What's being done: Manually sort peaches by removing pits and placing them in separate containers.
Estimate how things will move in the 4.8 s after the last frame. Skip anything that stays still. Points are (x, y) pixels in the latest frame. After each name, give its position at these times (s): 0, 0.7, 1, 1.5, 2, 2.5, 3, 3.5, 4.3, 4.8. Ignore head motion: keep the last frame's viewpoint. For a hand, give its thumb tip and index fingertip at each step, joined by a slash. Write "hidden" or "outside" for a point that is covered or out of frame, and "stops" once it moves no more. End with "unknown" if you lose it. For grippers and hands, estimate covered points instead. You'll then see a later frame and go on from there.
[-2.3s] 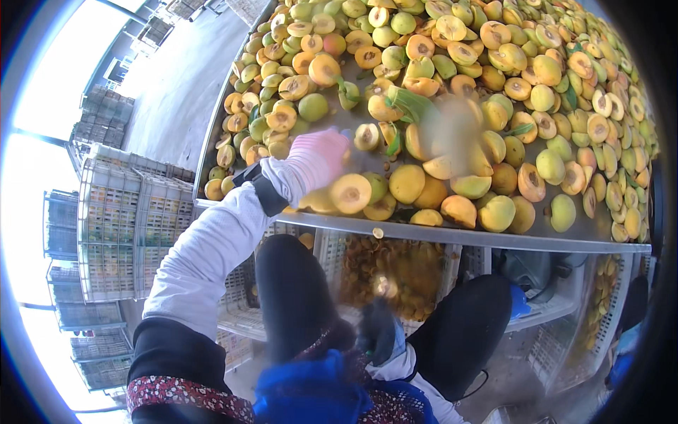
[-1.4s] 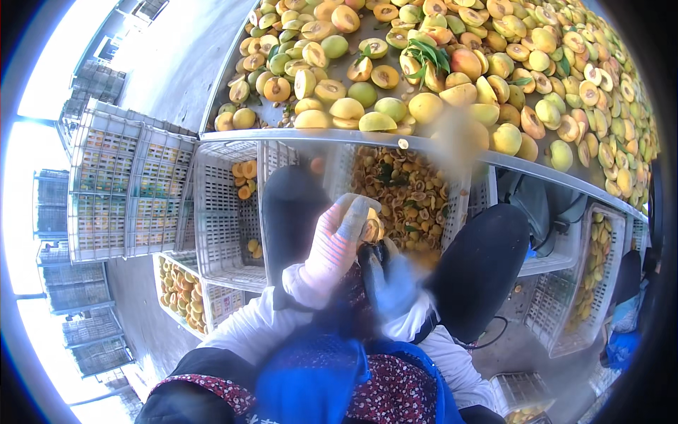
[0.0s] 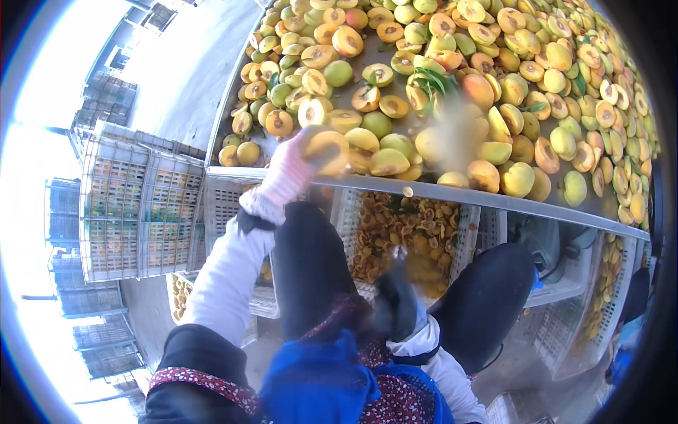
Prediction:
metal pitting tool: (398, 257) (382, 271) (379, 291) (393, 286) (386, 264) (411, 242) (385, 274) (384, 291) (381, 266) (408, 257)
yellow peach half: (326, 153) (377, 265) (378, 276) (357, 268) (267, 201) hidden hidden hidden hidden hidden
yellow peach half: (389, 162) (389, 162) (389, 162) (389, 162) (389, 161) (381, 241) (384, 268) (389, 278) hidden hidden
yellow peach half: (361, 140) (361, 140) (361, 140) (361, 140) (361, 140) (361, 140) (361, 140) (361, 140) (361, 140) (394, 223)
left hand: (339, 157)/(335, 141) (379, 247)/(385, 247) (392, 262)/(389, 259) (334, 241)/(351, 246) (385, 167)/(365, 143) (384, 223)/(384, 224) (376, 247)/(387, 247) (397, 258)/(402, 262) (325, 174)/(306, 167) (392, 214)/(388, 193)
right hand: (396, 268)/(380, 284) (380, 291)/(389, 281) (372, 310)/(373, 308) (398, 290)/(385, 319) (390, 270)/(373, 294) (400, 269)/(388, 275) (375, 294)/(383, 280) (378, 310)/(370, 305) (385, 276)/(370, 299) (420, 265)/(396, 293)

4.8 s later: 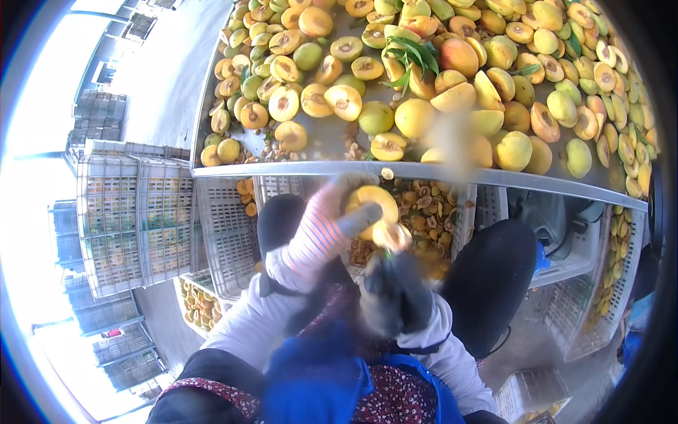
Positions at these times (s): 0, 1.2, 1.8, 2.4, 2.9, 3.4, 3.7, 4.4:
metal pitting tool: (391, 247) (380, 273) (377, 265) (395, 237) (367, 267) (367, 286) (369, 285) (366, 254)
yellow peach half: (372, 211) (374, 261) (247, 229) hidden hidden hidden hidden hidden
yellow peach half: (290, 136) (290, 136) (290, 136) (338, 196) (364, 261) (374, 272) (372, 274) hidden
left hand: (370, 200)/(367, 177) (386, 249)/(393, 244) (251, 217)/(255, 213) (347, 176)/(343, 174) (366, 234)/(379, 244) (386, 253)/(388, 263) (372, 248)/(386, 258) (284, 156)/(266, 149)
right hand: (405, 255)/(381, 286) (375, 299)/(363, 297) (389, 271)/(375, 301) (373, 267)/(375, 268) (364, 290)/(372, 271) (362, 309)/(360, 296) (378, 291)/(361, 319) (375, 265)/(361, 291)

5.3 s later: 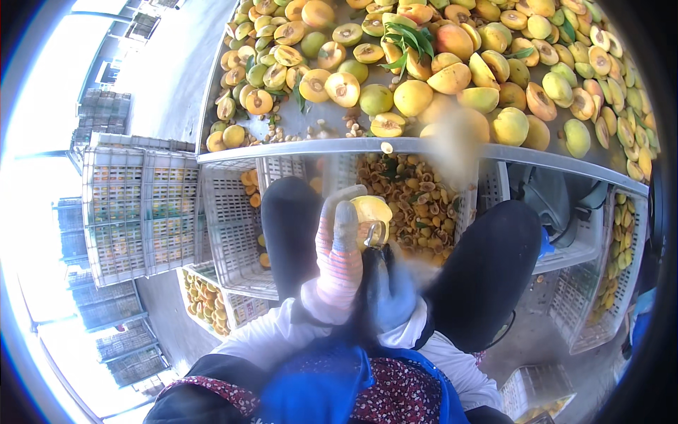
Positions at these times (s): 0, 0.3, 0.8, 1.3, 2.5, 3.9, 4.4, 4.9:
metal pitting tool: (375, 235) (377, 244) (376, 255) (376, 263) (434, 196) (373, 251) (378, 246) (380, 248)
yellow-green peach half: (369, 219) (374, 228) (373, 235) (383, 240) hidden hidden hidden hidden
yellow peach half: (342, 88) (342, 88) (342, 88) (342, 88) (394, 199) (366, 247) (369, 241) (374, 235)
left hand: (346, 203)/(361, 190) (366, 214)/(377, 205) (383, 220)/(393, 216) (375, 217)/(397, 224) (382, 229)/(401, 181) (349, 230)/(367, 229) (352, 226)/(368, 221) (386, 219)/(395, 220)
right hand: (369, 264)/(374, 246) (371, 269)/(377, 253) (380, 265)/(363, 281) (394, 255)/(380, 291) (409, 217)/(401, 226) (366, 279)/(373, 260) (369, 275)/(378, 260) (382, 263)/(370, 272)

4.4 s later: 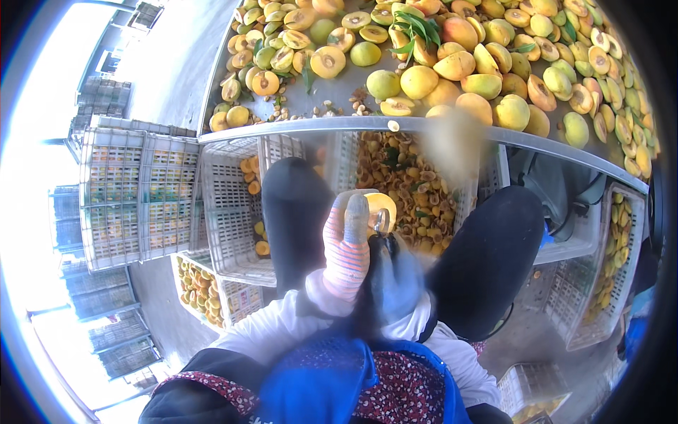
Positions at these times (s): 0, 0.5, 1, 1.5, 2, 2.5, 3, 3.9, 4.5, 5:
metal pitting tool: (382, 224) (385, 225) (404, 219) (395, 208) (395, 184) (386, 212) (386, 218) (395, 217) (394, 221) (394, 225)
yellow peach half: (376, 214) (379, 210) (351, 208) hidden hidden hidden hidden hidden hidden hidden
yellow peach half: (327, 61) (327, 61) (327, 61) (329, 60) (387, 162) (381, 198) (379, 206) (383, 206) stops
left hand: (359, 199)/(374, 196) (393, 193)/(400, 197) (327, 180)/(348, 183) (328, 73)/(312, 55) (392, 150)/(391, 141) (376, 181)/(385, 180) (376, 197)/(377, 185) (377, 194)/(381, 184) (393, 193)/(394, 190) (397, 194)/(393, 193)
right hand: (372, 253)/(382, 239) (386, 241)/(374, 250) (416, 227)/(402, 249) (396, 215)/(381, 237) (386, 221)/(392, 202) (380, 243)/(385, 227) (380, 248)/(387, 231) (381, 243)/(388, 230) (386, 249)/(390, 234) (387, 247)/(387, 237)

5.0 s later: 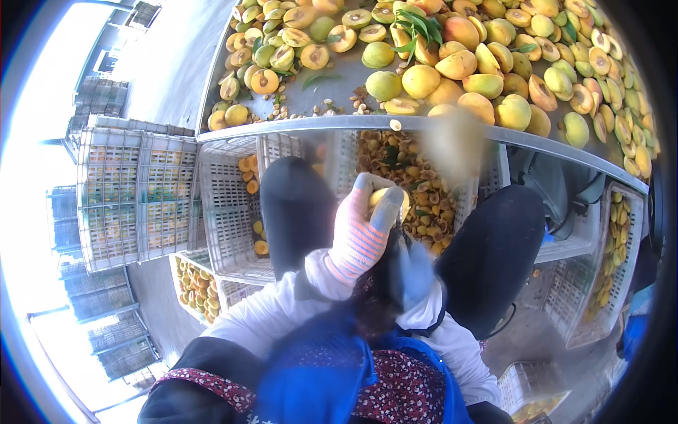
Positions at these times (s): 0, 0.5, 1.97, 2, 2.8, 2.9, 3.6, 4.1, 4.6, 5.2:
metal pitting tool: (396, 224) (383, 230) (383, 217) (385, 215) (399, 195) (398, 200) (401, 191) (386, 201) (361, 221) (379, 227)
yellow peach half: (389, 205) (383, 210) (251, 169) (251, 169) hidden hidden hidden hidden hidden hidden
yellow peach half: hidden hidden hidden hidden (343, 76) (363, 123) (373, 207) (342, 185) (357, 213) (378, 212)
left hand: (400, 193)/(396, 193) (391, 194)/(396, 199) (236, 141)/(215, 137) (244, 122)/(224, 116) (353, 74)/(340, 52) (371, 116)/(361, 98) (370, 179)/(374, 177) (339, 171)/(340, 163) (343, 191)/(357, 188) (378, 194)/(388, 194)
right hand: (389, 246)/(389, 236) (377, 243)/(378, 240) (392, 225)/(380, 250) (393, 223)/(380, 248) (404, 211)/(383, 232) (406, 211)/(379, 235) (387, 208)/(377, 214) (390, 215)/(377, 228) (367, 244)/(379, 228) (386, 233)/(363, 261)

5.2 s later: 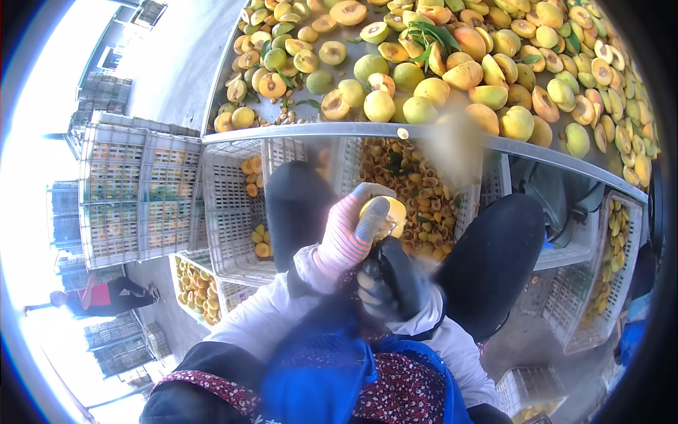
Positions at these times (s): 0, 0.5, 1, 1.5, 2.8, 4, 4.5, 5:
metal pitting tool: (383, 233) (383, 219) (411, 200) (384, 211) (384, 241) (397, 186) (387, 216) (391, 222)
yellow peach half: (383, 218) (242, 173) hidden hidden hidden hidden hidden hidden
yellow peach half: (335, 104) (335, 104) (354, 122) (378, 201) (396, 223) hidden hidden hidden
yellow-green peach half: hidden hidden hidden (343, 95) (343, 95) (374, 177) (387, 205) (391, 213)
left hand: (384, 200)/(393, 201) (252, 160)/(245, 156) (368, 122)/(364, 112) (370, 183)/(381, 181) (398, 201)/(409, 214) (359, 147)/(379, 156) (378, 181)/(391, 189) (384, 192)/(395, 195)
right hand: (390, 239)/(368, 266) (397, 226)/(379, 252) (401, 231)/(397, 226) (381, 246)/(388, 224) (402, 241)/(383, 266) (388, 226)/(382, 220) (381, 249)/(384, 232) (385, 256)/(392, 235)

